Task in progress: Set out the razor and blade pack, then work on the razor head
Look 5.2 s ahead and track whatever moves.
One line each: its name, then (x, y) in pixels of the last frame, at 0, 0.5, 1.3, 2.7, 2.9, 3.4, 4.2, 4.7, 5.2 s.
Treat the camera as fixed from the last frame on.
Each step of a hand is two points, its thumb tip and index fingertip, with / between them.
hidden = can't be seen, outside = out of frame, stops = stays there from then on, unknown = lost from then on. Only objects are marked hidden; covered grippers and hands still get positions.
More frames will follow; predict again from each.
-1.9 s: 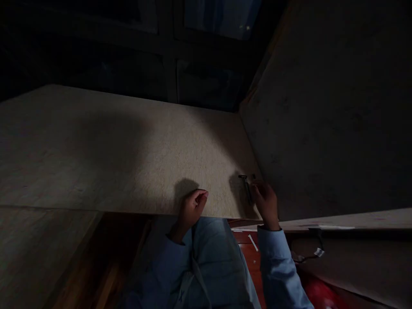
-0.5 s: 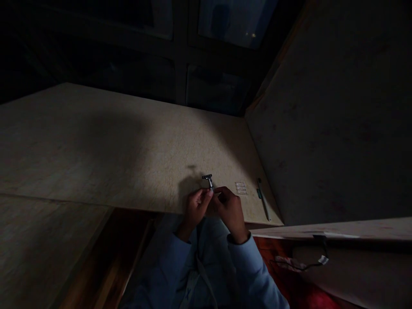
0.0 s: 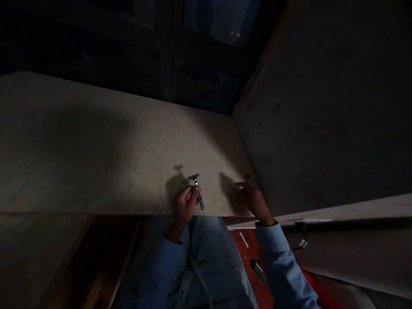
silver and black razor: (198, 191) (199, 191) (200, 191) (201, 191) (202, 192) (202, 192) (195, 193) (156, 181) (134, 175)
clear plastic blade pack: (232, 184) (232, 184) (239, 185) (231, 188) (231, 188) (232, 187) (210, 187) (173, 185) (151, 179)
left hand: (199, 187)/(200, 192) (201, 188)/(201, 196) (202, 189)/(202, 197) (205, 191)/(202, 200) (205, 191)/(202, 200) (204, 191)/(201, 201) (194, 190)/(197, 198) (155, 182)/(159, 183) (135, 175)/(137, 179)
right hand: (237, 192)/(234, 186) (252, 193)/(243, 189) (238, 186)/(238, 184) (233, 191)/(231, 188) (232, 191)/(230, 189) (237, 189)/(239, 182) (207, 189)/(215, 188) (168, 187)/(180, 186) (144, 180)/(158, 180)

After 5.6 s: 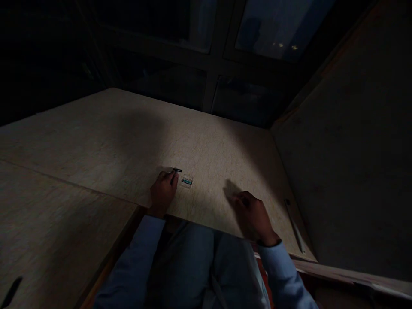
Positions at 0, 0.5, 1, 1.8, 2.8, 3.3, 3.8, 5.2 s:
toothbrush with dark bristles: (295, 227) (298, 221) (289, 220) (197, 189) (188, 184) stops
left hand: (176, 176)/(174, 171) (192, 187)/(192, 176) (191, 187)/(189, 175) (175, 182)/(179, 171) (176, 181)/(181, 170) (173, 181)/(179, 170) (197, 199)/(205, 194) (223, 199)/(224, 195)
right hand: (236, 198)/(235, 198) (293, 222)/(290, 220) (283, 217)/(278, 215) (200, 183)/(198, 179) (193, 182)/(188, 184) (208, 196)/(203, 190) (250, 234)/(242, 230) (261, 214)/(254, 211)

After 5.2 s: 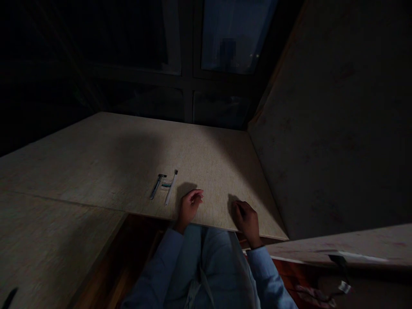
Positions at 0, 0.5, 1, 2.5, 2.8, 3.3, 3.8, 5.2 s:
left hand: (201, 197)/(203, 193) (200, 194)/(202, 192) (200, 195)/(203, 193) (203, 199)/(207, 197) (203, 199)/(206, 196) (203, 199)/(207, 196) (204, 201)/(208, 198) (158, 184)/(157, 189)

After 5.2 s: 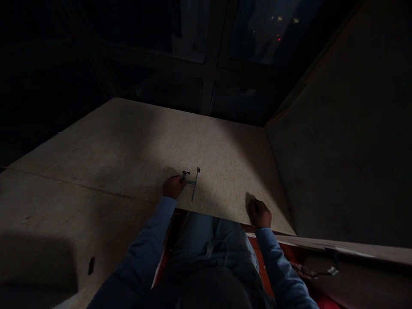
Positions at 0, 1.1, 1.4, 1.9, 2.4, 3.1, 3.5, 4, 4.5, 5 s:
silver and black razor: (183, 179) (219, 189) (228, 189) (230, 188) (228, 191) (234, 195) (237, 196) stops
left hand: (185, 181)/(183, 184) (221, 184)/(221, 189) (230, 183)/(232, 184) (231, 183)/(234, 186) (231, 185)/(232, 191) (236, 189)/(237, 194) (237, 192)/(239, 196) stops
right hand: (252, 203)/(250, 201) (251, 204)/(246, 201) (250, 204)/(246, 201) (251, 204)/(247, 201) (251, 204)/(247, 201) (251, 197)/(248, 192) (246, 197)/(242, 187) stops

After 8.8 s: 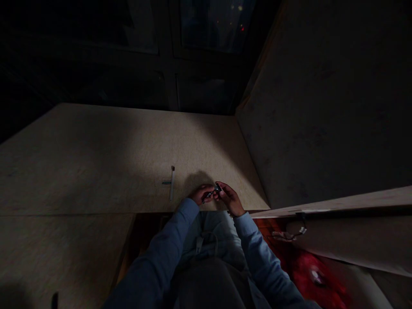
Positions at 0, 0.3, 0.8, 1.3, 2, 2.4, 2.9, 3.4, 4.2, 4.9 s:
silver and black razor: (212, 193) (212, 194) (211, 193) (211, 193) (213, 192) (217, 191) (224, 194) (222, 199) (221, 200) (225, 202)
dark razor blade cartridge: hidden hidden hidden hidden hidden hidden hidden (219, 189) (216, 189) (210, 186)
left hand: (214, 188)/(214, 194) (215, 187)/(214, 194) (213, 188)/(212, 194) (212, 189)/(211, 195) (215, 189)/(216, 187) (218, 192)/(217, 189) (213, 187)/(210, 182) (220, 194)/(218, 185) (217, 194)/(215, 185) (212, 191)/(210, 182)
right hand: (220, 192)/(215, 184) (220, 191)/(216, 184) (219, 192)/(216, 183) (217, 192)/(216, 183) (223, 188)/(222, 182) (216, 191)/(216, 188) (226, 186)/(221, 187) (223, 192)/(219, 197) (221, 192)/(218, 197) (224, 194)/(220, 201)

